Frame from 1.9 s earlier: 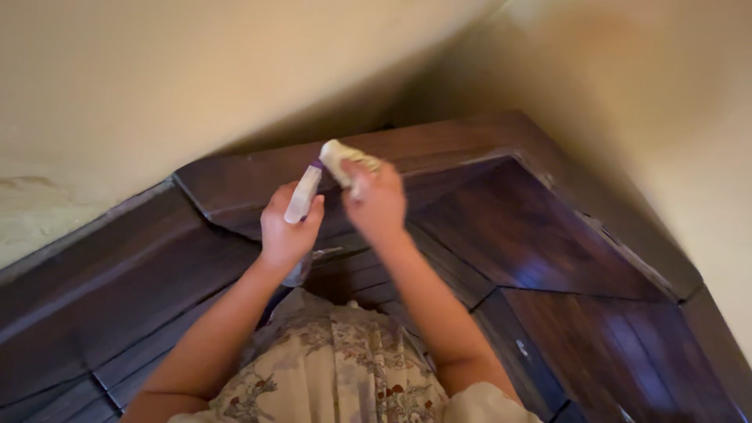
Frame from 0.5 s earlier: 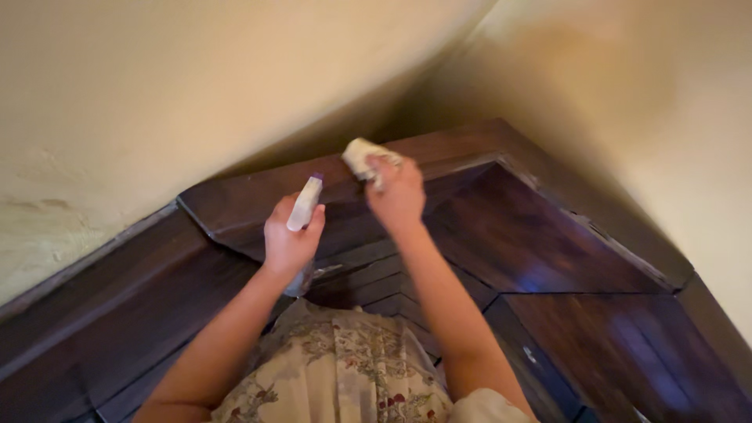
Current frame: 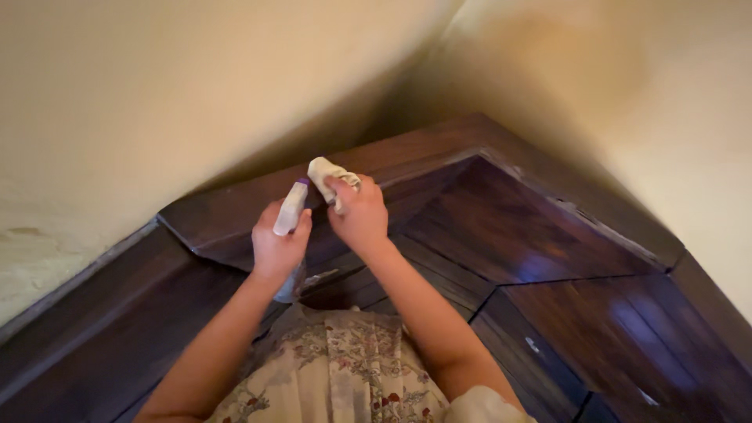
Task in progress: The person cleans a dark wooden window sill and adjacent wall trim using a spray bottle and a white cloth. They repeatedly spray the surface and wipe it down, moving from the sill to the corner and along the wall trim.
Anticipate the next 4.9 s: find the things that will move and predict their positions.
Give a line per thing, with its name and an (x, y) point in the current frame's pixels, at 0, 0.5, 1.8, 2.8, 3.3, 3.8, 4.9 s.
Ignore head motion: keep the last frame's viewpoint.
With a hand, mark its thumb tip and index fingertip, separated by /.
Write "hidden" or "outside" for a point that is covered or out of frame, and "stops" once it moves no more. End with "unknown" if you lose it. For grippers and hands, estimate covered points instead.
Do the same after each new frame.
clear spray bottle with white and purple nozzle: (289, 214) (287, 211) (291, 211) (314, 201) (307, 203) (278, 217) (252, 224)
white cloth: (331, 179) (364, 156) (408, 150) (361, 174) (373, 165) (384, 147) (309, 179)
left hand: (308, 212)/(296, 201) (306, 208)/(294, 200) (312, 208)/(301, 200) (335, 200)/(325, 192) (327, 203)/(317, 193) (297, 211)/(283, 201) (270, 217)/(254, 207)
right hand: (333, 206)/(328, 179) (365, 185)/(368, 158) (407, 173)/(413, 149) (365, 199)/(365, 173) (374, 190)/(376, 164) (383, 171)/(387, 144) (325, 204)/(318, 176)

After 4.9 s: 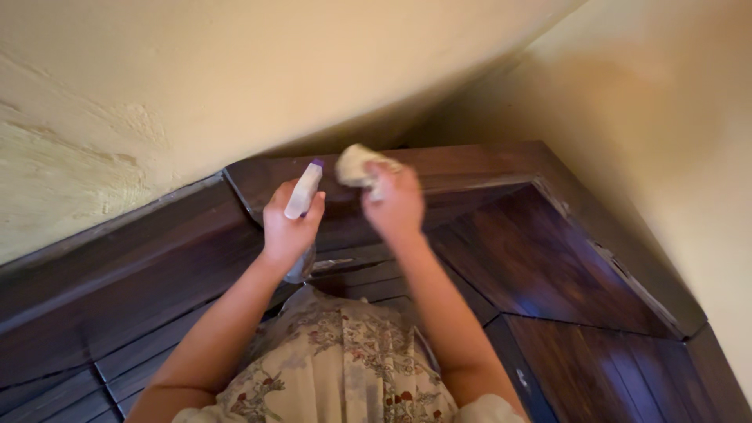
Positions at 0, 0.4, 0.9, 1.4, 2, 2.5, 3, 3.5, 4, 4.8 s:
clear spray bottle with white and purple nozzle: (302, 197) (292, 198) (294, 192) (296, 191) (296, 191) (321, 193) (317, 194) (329, 192) (325, 193) (322, 192)
white cloth: (362, 167) (397, 155) (416, 155) (344, 171) (340, 175) (417, 153) (398, 161) (398, 166) (404, 159) (447, 147)
left hand: (321, 195)/(308, 182) (312, 194)/(300, 182) (313, 190)/(301, 180) (316, 188)/(304, 181) (315, 189)/(305, 179) (342, 194)/(331, 181) (339, 194)/(330, 188) (350, 193)/(340, 189) (346, 194)/(338, 189) (344, 194)/(335, 187)
right hand: (370, 194)/(371, 166) (399, 180)/(405, 152) (417, 177)/(427, 151) (347, 198)/(347, 170) (341, 204)/(339, 175) (417, 174)/(424, 151) (392, 180)/(413, 153) (422, 175)/(434, 150) (415, 181)/(425, 145) (430, 168)/(455, 155)

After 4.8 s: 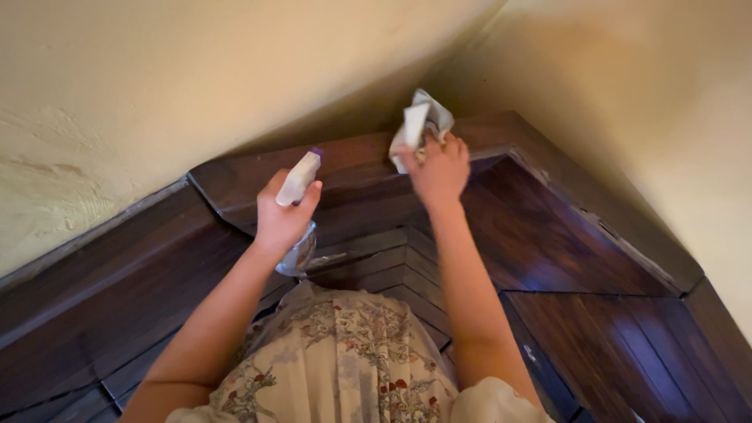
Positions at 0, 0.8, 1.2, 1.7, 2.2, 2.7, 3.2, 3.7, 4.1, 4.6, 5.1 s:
clear spray bottle with white and purple nozzle: (296, 184) (314, 183) (312, 186) (311, 184) (324, 186) (345, 181) (351, 182) (358, 182) stops
white cloth: (421, 127) (419, 135) (345, 157) (413, 132) (392, 144) (386, 149) (440, 129) (445, 132) (395, 147) (429, 142) (439, 138)
left hand: (318, 183)/(308, 178) (334, 183)/(326, 176) (332, 184)/(323, 179) (331, 184)/(323, 178) (344, 185)/(336, 175) (364, 184)/(357, 173) (370, 184)/(362, 176) (377, 186)/(367, 181) stops
right hand: (407, 151)/(429, 134) (420, 154)/(429, 142) (350, 190)/(350, 172) (419, 153)/(428, 143) (400, 166)/(409, 151) (393, 177)/(396, 162) (440, 152)/(448, 141) (443, 153)/(456, 143) (397, 178)/(401, 160) (429, 167)/(438, 155) (442, 158)/(450, 147)

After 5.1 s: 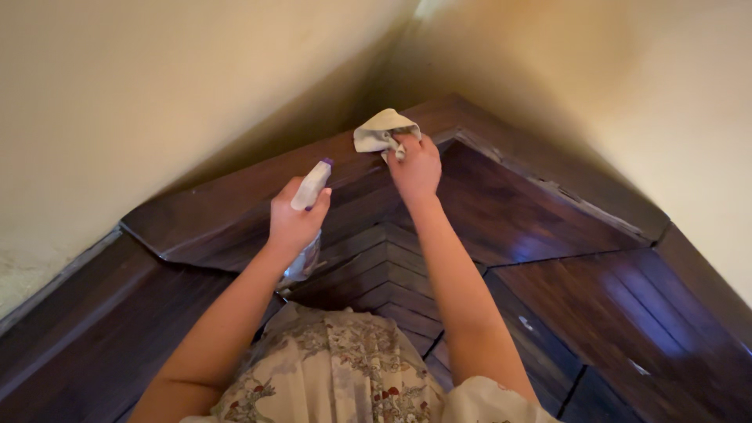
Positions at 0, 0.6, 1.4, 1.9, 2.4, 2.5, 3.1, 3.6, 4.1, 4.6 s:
clear spray bottle with white and purple nozzle: (309, 190) (316, 184) (327, 170) (333, 166) (335, 169) (334, 168) (339, 170) (333, 172) (353, 166) (347, 164)
white cloth: (384, 132) (386, 126) (388, 126) (406, 119) (386, 129) (409, 119) (394, 125) (370, 139) (385, 130) (381, 129)
left hand: (328, 190)/(319, 187) (335, 183)/(325, 179) (344, 170)/(335, 169) (350, 166)/(340, 165) (351, 170)/(342, 162) (352, 169)/(343, 161) (355, 172)/(343, 171) (351, 172)/(341, 168) (370, 166)/(361, 156) (366, 163)/(357, 157)
right hand: (391, 151)/(397, 138) (394, 149)/(403, 134) (394, 148)/(402, 135) (408, 140)/(416, 130) (397, 151)/(404, 135) (416, 137)/(423, 126) (403, 144)/(408, 132) (378, 164)/(382, 149) (389, 157)/(393, 142) (383, 162)/(385, 146)

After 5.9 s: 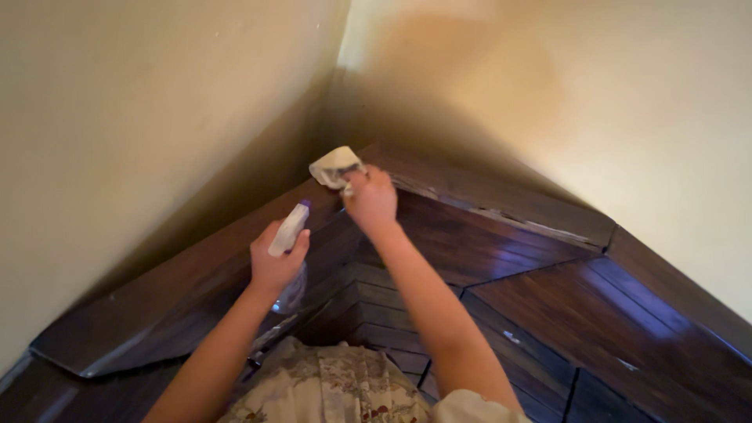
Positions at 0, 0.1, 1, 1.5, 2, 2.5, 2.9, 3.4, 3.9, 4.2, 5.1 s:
clear spray bottle with white and purple nozzle: (287, 235) (292, 234) (305, 222) (306, 220) (313, 217) (320, 219) (323, 219) (330, 217) (335, 215) (337, 211) (335, 207)
white cloth: (336, 168) (351, 161) (345, 168) (372, 152) (391, 153) (397, 156) (386, 153) (400, 155) (426, 164) (400, 165) (460, 175)
left hand: (307, 232)/(296, 223) (311, 231)/(301, 220) (323, 219)/(313, 214) (325, 218)/(314, 214) (332, 216)/(323, 213) (339, 217)/(329, 213) (341, 217)/(332, 215) (347, 217)/(337, 216) (352, 214)/(342, 213) (355, 210)/(343, 211) (352, 208)/(343, 206)
right hand: (349, 191)/(349, 178) (369, 179)/(368, 166) (353, 193)/(349, 177) (379, 178)/(378, 162) (397, 174)/(400, 161) (407, 166)/(409, 166) (383, 177)/(379, 158) (401, 175)/(397, 164) (427, 183)/(429, 171) (409, 190)/(403, 170) (458, 193)/(465, 181)

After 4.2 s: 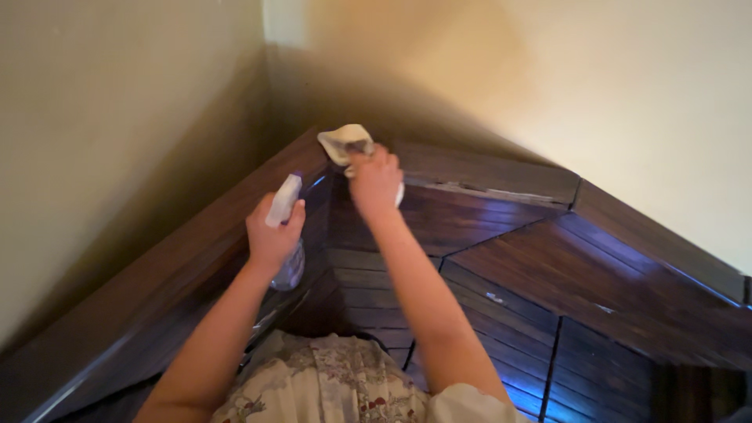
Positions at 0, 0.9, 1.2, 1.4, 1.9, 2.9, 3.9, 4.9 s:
clear spray bottle with white and purple nozzle: (282, 206) (279, 201) (280, 198) (280, 198) (301, 189) (303, 183) stops
white cloth: (347, 145) (414, 146) (380, 147) (420, 150) (401, 156) (395, 141) (370, 137) (378, 139)
left hand: (301, 202)/(290, 204) (298, 200)/(288, 199) (299, 196)/(287, 195) (298, 195)/(286, 194) (319, 185)/(307, 188) (321, 181)/(306, 184) stops
right hand: (360, 170)/(351, 150) (414, 166)/(420, 153) (382, 178)/(379, 156) (426, 172)/(426, 156) (412, 183)/(410, 163) (388, 169)/(389, 146) (376, 162)/(373, 146) (378, 161)/(375, 146)

